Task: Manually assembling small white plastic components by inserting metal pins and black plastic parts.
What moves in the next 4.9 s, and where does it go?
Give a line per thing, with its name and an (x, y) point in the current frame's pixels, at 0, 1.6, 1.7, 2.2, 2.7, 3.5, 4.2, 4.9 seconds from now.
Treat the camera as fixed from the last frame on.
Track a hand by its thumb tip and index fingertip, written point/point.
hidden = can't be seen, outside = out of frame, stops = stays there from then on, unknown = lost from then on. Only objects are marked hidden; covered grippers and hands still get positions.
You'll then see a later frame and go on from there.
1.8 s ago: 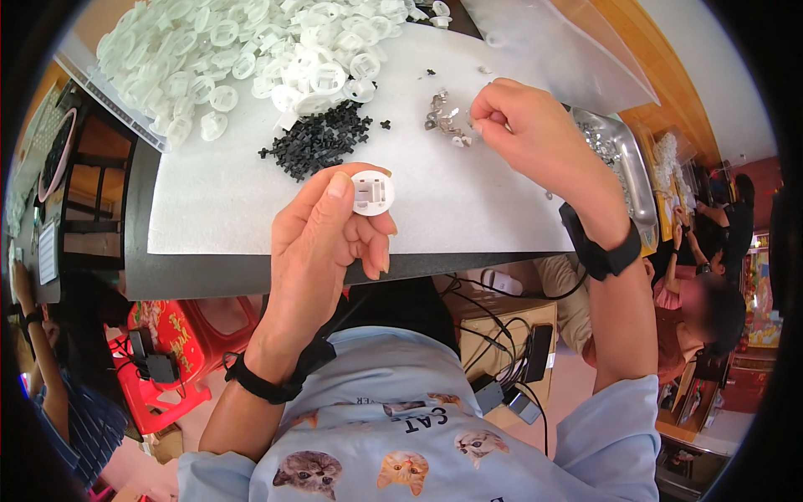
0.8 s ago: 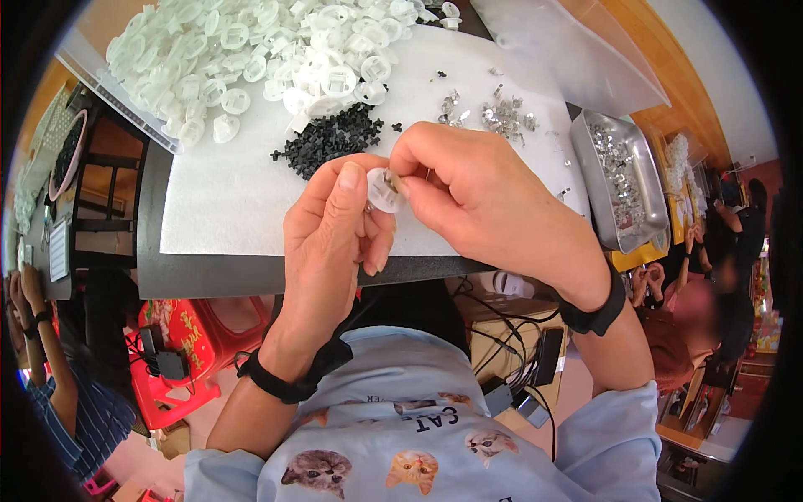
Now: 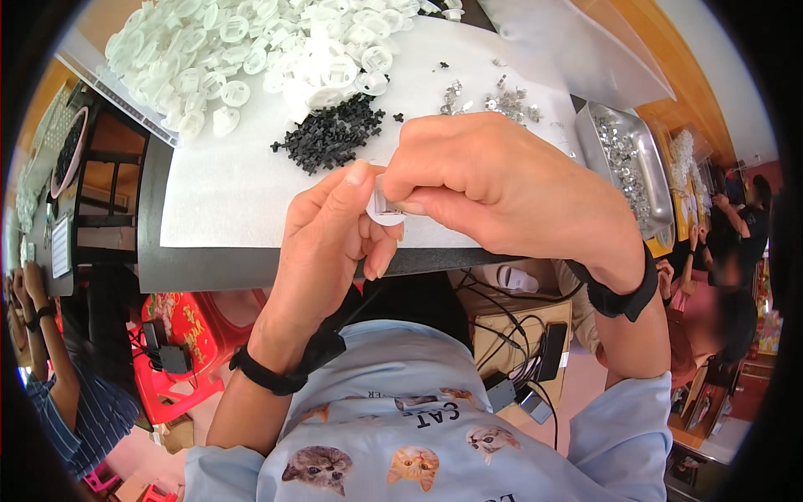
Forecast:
white round plastic housing: (384, 203) (383, 196) (386, 198) (387, 196) (381, 195) (373, 186) (379, 204) (389, 219)
small metal contact pin: (386, 205) (386, 197) (388, 198) hidden hidden hidden (380, 206) (392, 221)
left hand: (350, 161)/(396, 179) (347, 156)/(399, 187) (351, 159)/(400, 187) (361, 169)/(400, 182) (355, 171)/(395, 177) (349, 184)/(383, 161) (350, 197)/(390, 186) (369, 217)/(409, 203)
right hand: (416, 198)/(413, 195) (426, 229)/(408, 204) (423, 232)/(409, 207) (403, 207)/(408, 220) (403, 202)/(406, 215) (390, 200)/(387, 211) (425, 179)/(427, 171) (425, 107)/(422, 107)

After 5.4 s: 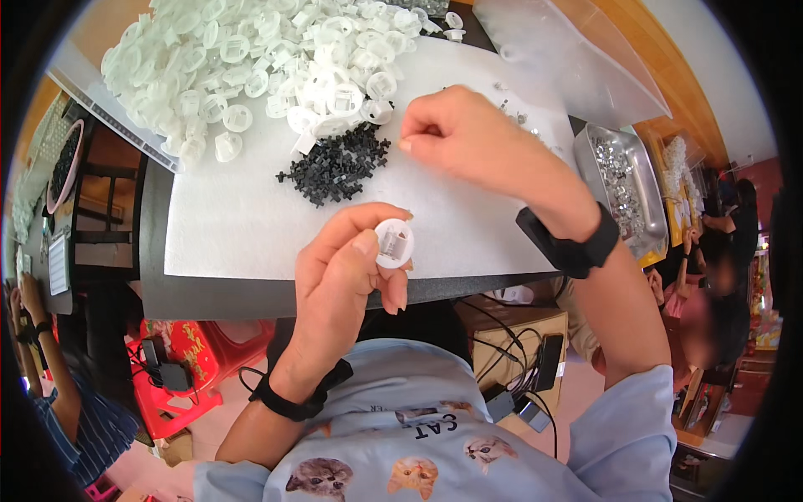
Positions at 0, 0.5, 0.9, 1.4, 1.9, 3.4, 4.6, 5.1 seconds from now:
white round plastic housing: (393, 243) (384, 225) (387, 230) (383, 221) (387, 227) (399, 238) (391, 232) (384, 231)
small metal contact pin: (395, 245) (385, 227) (388, 233) (384, 224) (388, 231) hidden (391, 237) (391, 235)
small black plastic part: (411, 164) (419, 185) (376, 213) hidden hidden (391, 235) (384, 221) (379, 223)
left hand: (368, 233)/(406, 219) (344, 203)/(392, 210) (345, 197)/(391, 228) (345, 187)/(387, 242) (350, 187)/(388, 240) (373, 217)/(412, 224) (355, 206)/(403, 215) (361, 209)/(403, 214)
right hand: (412, 147)/(417, 151) (425, 175)/(436, 195) (398, 209)/(414, 218) (395, 200)/(404, 198) (390, 207)/(401, 195) (412, 244)/(428, 239) (414, 235)/(424, 222) (395, 234)/(405, 240)

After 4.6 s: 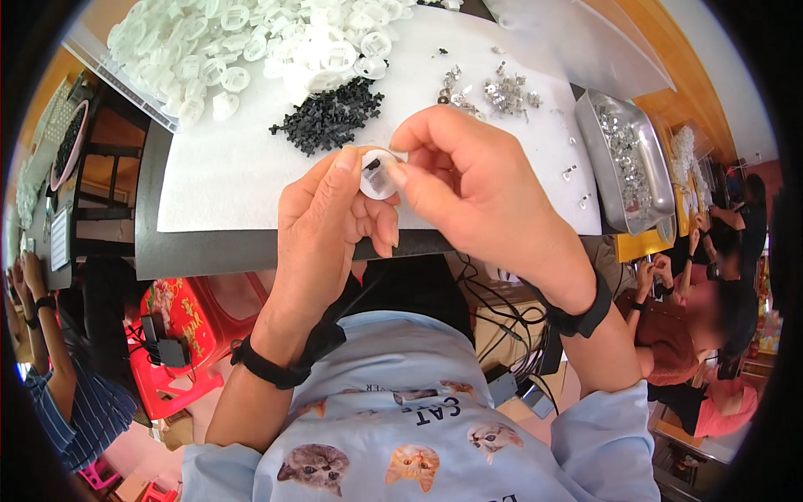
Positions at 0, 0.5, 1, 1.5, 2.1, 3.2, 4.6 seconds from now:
white round plastic housing: (379, 174) (372, 175) (370, 174) (381, 172) (389, 175) (395, 177) hidden
left hand: (342, 147)/(393, 161) (348, 150)/(393, 161) (339, 145)/(386, 158) (347, 149)/(392, 156) (374, 177)/(403, 163) (380, 166)/(400, 157) (389, 186)/(410, 171)
right hand: (401, 173)/(413, 165) (384, 178)/(394, 183) (381, 181)/(394, 171) (397, 171)/(414, 190) (403, 179)/(417, 192) (410, 175)/(421, 184) (382, 69)/(379, 51)

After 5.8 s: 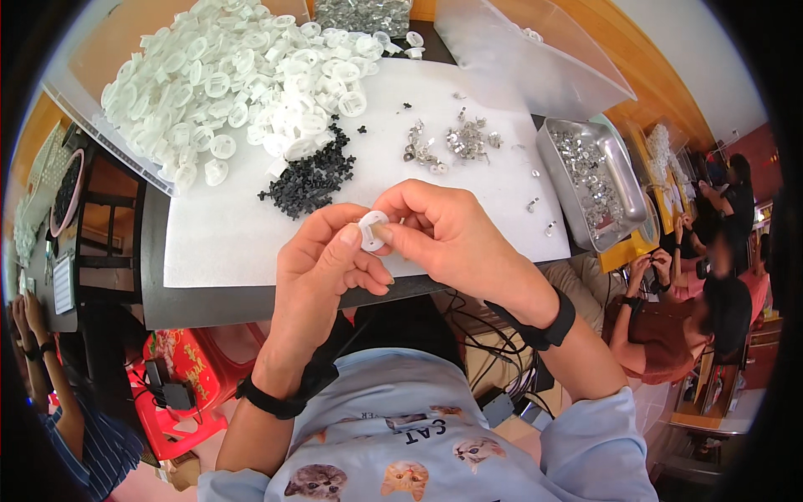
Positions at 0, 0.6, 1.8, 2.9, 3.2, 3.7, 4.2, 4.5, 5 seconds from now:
white round plastic housing: (373, 231) (368, 237) (371, 240) (371, 239) (370, 239) (369, 240) (362, 246) (365, 246) (364, 236)
small metal contact pin: hidden hidden hidden hidden hidden (413, 176) (368, 251) (370, 249) (365, 237)
right hand: (382, 227)/(382, 227) (455, 124)/(453, 121) (442, 141)/(438, 141) (451, 137)/(456, 141) (445, 133)/(448, 137) (434, 169)/(429, 168) (397, 249)/(395, 250) (395, 244)/(385, 238) (410, 262)/(382, 234)

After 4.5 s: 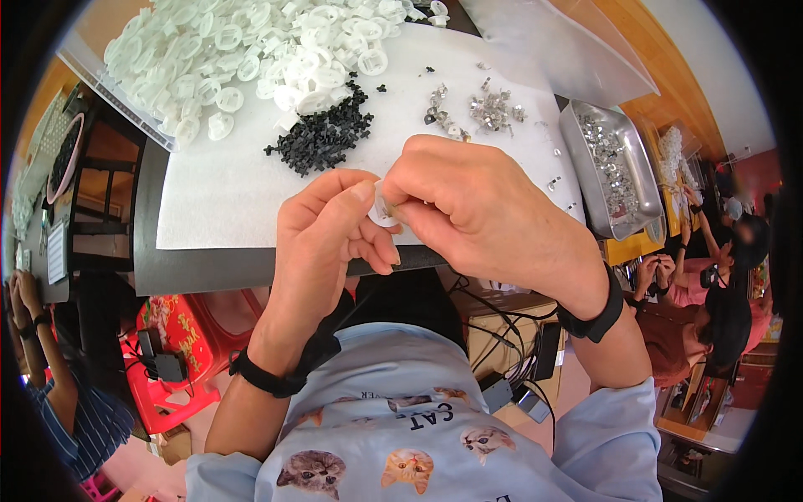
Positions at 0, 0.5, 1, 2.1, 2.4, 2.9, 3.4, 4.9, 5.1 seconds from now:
white round plastic housing: (381, 207) (381, 195) (385, 193) (382, 190) (387, 199) (389, 202) (386, 206) (365, 194) (366, 191)
small metal contact pin: (386, 211) (382, 198) (387, 194) hidden hidden (388, 205) hidden (366, 197) (367, 193)
small black plastic part: (381, 88) (381, 88) (381, 88) (381, 88) (381, 88) (381, 88) hidden (355, 183) (358, 180)
left hand: (360, 183)/(384, 187) (356, 178)/(382, 184) (362, 184)/(393, 178) (368, 185)/(386, 172) (372, 191)/(396, 181) (365, 190)/(392, 186) (367, 193)/(395, 191) (327, 154)/(372, 201) (329, 156)/(372, 197)
right hand: (414, 208)/(404, 200) (429, 229)/(401, 195) (414, 213)/(407, 199) (400, 201)/(406, 203) (403, 210)/(411, 213) (436, 99)/(433, 105) (389, 91)/(392, 91) (371, 174)/(380, 180) (372, 172)/(384, 177)

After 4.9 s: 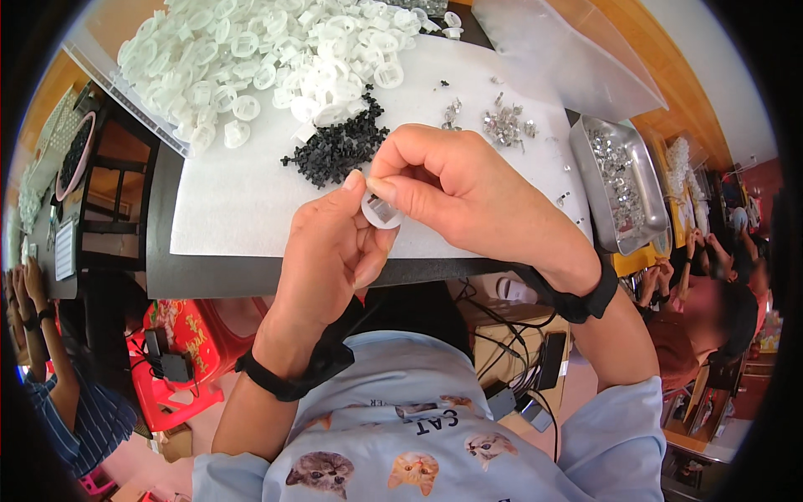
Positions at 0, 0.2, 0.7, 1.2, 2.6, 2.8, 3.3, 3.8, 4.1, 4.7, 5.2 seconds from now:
white round plastic housing: (381, 208) (382, 204) (385, 210) (394, 227) (406, 227) (407, 223) (407, 236) hidden hidden hidden hidden
small metal contact pin: (383, 211) (384, 207) (386, 215) (394, 230) hidden hidden hidden hidden hidden hidden hidden
small black plastic part: (373, 197) (375, 195) hidden hidden (402, 224) (404, 219) (402, 226) hidden hidden hidden hidden
left hand: (346, 168)/(388, 215) (347, 169)/(388, 211) (356, 174)/(394, 197) (367, 183)/(400, 221) (384, 206)/(413, 222) (385, 204)/(416, 218) (385, 205)/(405, 186) (395, 219)/(420, 203) (402, 225)/(423, 211) (414, 233)/(429, 220) (411, 231)/(427, 218)
right hand: (389, 189)/(397, 195) (390, 188)/(400, 192) (383, 197)/(394, 186) (387, 216)/(388, 212) (416, 230)/(424, 228) (417, 234)/(413, 216) (406, 261)/(410, 212) outside (394, 69)/(377, 36) (414, 137)/(385, 129) (422, 93)/(402, 80)

